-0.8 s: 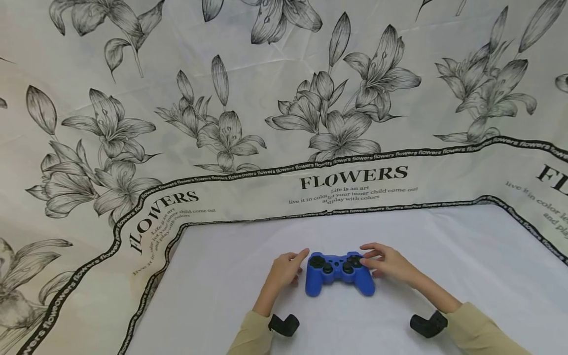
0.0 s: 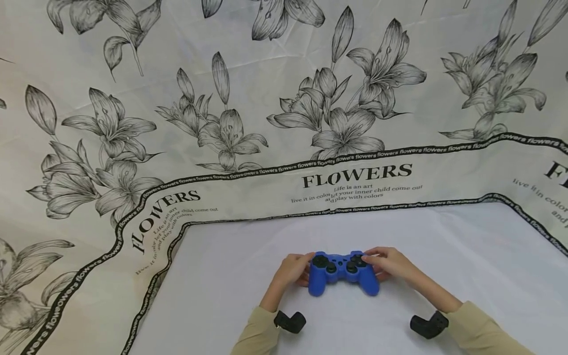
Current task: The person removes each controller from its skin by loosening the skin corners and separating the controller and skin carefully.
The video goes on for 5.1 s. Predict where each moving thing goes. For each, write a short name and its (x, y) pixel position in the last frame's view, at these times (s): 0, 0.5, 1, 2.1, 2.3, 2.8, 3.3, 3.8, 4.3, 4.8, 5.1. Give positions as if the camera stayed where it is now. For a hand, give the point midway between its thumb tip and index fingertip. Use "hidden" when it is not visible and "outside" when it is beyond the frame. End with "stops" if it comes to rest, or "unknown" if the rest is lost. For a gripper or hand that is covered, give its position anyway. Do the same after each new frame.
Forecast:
black game controller: (342, 265) (342, 265) (340, 262) (338, 252) stops
blue silicone controller skin: (343, 271) (343, 271) (341, 267) (339, 257) stops
left hand: (321, 258) (323, 260) (322, 253) (319, 244) (320, 245) (324, 246) stops
right hand: (372, 256) (371, 259) (369, 256) (368, 245) (368, 245) (370, 248) (372, 249) (371, 245) (374, 244) (360, 239) (354, 240)

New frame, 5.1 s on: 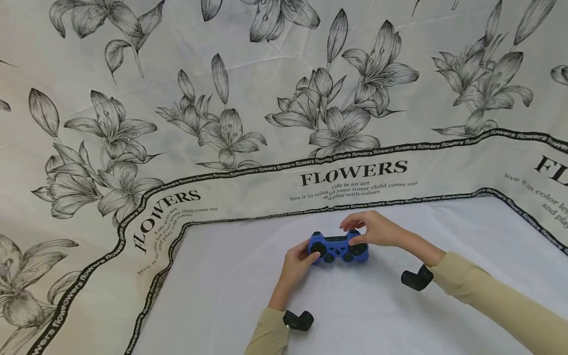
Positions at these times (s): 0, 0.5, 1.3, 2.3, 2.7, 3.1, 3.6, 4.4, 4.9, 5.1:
right hand: (352, 236) (351, 241) (354, 242) (354, 245) (354, 246) (352, 246) (351, 245) (355, 247) (361, 245) (363, 244)

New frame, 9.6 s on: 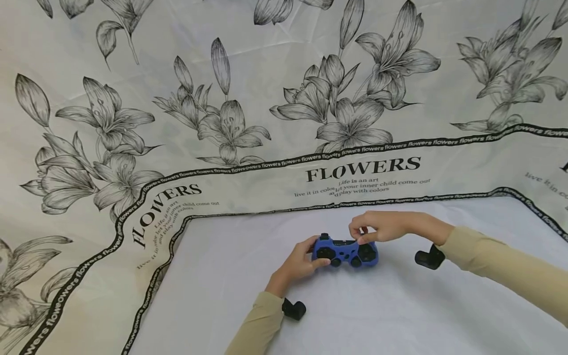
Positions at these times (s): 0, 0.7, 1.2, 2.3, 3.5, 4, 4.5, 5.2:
left hand: (337, 248) (337, 250) (336, 251) (336, 250) (337, 248) (336, 248) (334, 246) (326, 238)
right hand: (367, 241) (368, 239) (375, 240) (386, 258) (386, 248) (379, 244) (374, 239) (374, 241)

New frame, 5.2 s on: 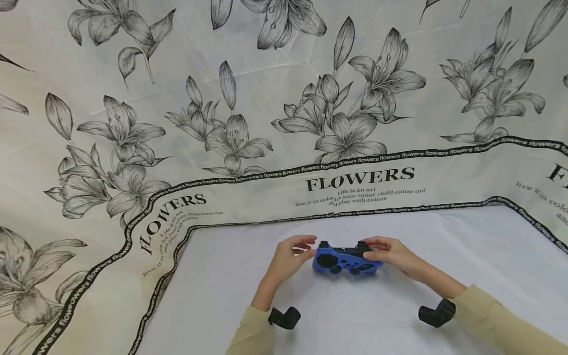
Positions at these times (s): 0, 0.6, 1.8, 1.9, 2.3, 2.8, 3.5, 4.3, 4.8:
left hand: (325, 244) (349, 249) (345, 255) (344, 255) (345, 253) (343, 256) (347, 260) (344, 262) (350, 266)

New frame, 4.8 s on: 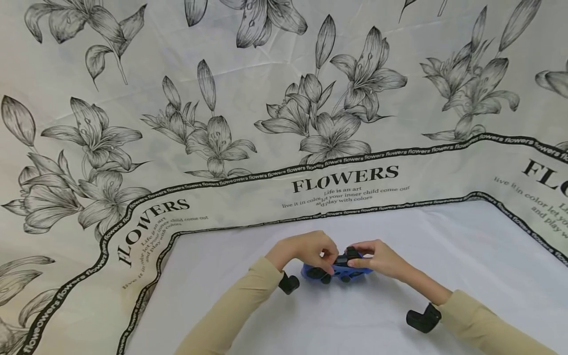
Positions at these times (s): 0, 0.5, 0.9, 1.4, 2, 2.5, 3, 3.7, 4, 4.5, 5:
left hand: (337, 267) (337, 266) (334, 265) (329, 264) (324, 259) (317, 262) (316, 260) (311, 265) (311, 268) (309, 272) (306, 276)

